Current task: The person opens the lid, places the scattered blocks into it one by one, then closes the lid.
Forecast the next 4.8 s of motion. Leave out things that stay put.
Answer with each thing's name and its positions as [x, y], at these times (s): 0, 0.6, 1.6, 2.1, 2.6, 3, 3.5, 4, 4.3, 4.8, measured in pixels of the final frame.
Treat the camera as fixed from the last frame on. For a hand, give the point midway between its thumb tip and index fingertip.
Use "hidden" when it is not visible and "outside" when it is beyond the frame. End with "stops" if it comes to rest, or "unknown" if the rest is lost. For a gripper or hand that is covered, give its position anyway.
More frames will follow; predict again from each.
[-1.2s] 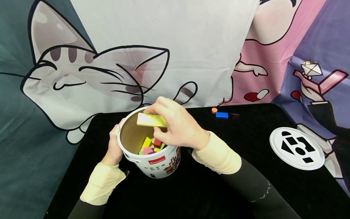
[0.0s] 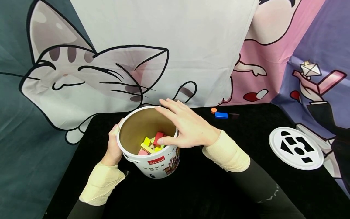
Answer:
dark purple triangular block: [234, 116] [234, 116] hidden hidden hidden hidden hidden [232, 112] [226, 109] [216, 108]
right hand: [157, 125] [185, 108] [219, 111] [223, 115] [231, 117] [231, 119] [232, 120] [233, 116] [226, 112] [212, 110]

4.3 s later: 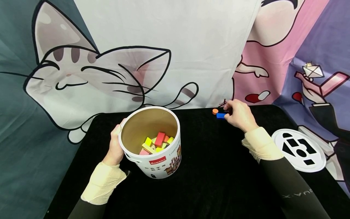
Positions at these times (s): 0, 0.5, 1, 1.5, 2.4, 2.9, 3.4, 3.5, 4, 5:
dark purple triangular block: [228, 110] [218, 108] [194, 109] [169, 118] [150, 131] hidden hidden hidden [148, 152] [148, 152]
right hand: [228, 113] [214, 110] [190, 110] [165, 120] [147, 133] [139, 131] [136, 132] [137, 132] [150, 123] [205, 115]

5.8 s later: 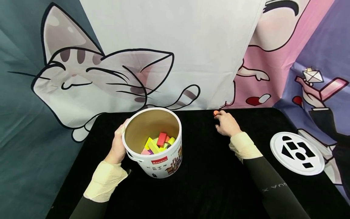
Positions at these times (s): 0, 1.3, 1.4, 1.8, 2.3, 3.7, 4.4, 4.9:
blue rectangular block: hidden [222, 122] [222, 123] [221, 124] [222, 127] [186, 118] [165, 122] [160, 125]
right hand: [216, 121] [223, 123] [223, 122] [222, 124] [221, 128] [181, 117] [159, 122] [152, 126]

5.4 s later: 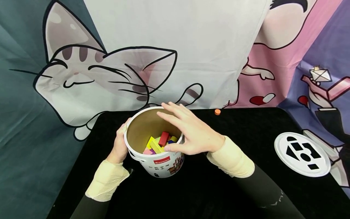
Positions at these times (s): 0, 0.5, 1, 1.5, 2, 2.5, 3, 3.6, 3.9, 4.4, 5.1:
orange cylinder block: [217, 112] [217, 112] [217, 112] [217, 113] [217, 115] [218, 116] [217, 123] [211, 127] [200, 120] [181, 114] [155, 126]
right hand: [161, 131] [186, 115] [197, 113] [209, 115] [214, 117] [218, 120] [217, 126] [209, 129] [198, 121] [178, 115] [151, 127]

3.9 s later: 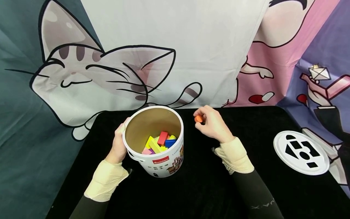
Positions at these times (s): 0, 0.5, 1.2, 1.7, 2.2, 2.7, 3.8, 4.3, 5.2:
orange cylinder block: [199, 119] [180, 113] [153, 125] [152, 127] [161, 137] [170, 147] stops
right hand: [197, 121] [176, 115] [150, 126] [148, 128] [143, 124] [176, 119] [258, 140] [279, 156] [285, 158]

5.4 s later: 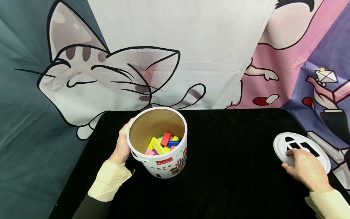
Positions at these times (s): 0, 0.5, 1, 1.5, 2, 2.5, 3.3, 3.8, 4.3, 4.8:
white shape-sorter lid: [302, 154] [279, 143] [235, 126] [195, 112] [165, 119] [168, 95] [165, 121] [158, 124] [156, 130] [156, 131]
left hand: [136, 123] [135, 122] [135, 122] [136, 122] [135, 121] [135, 121] [135, 121] [131, 116] stops
right hand: [286, 161] [267, 153] [235, 143] [204, 135] [180, 142] [182, 119] [190, 117] [185, 121] [180, 120] [173, 127]

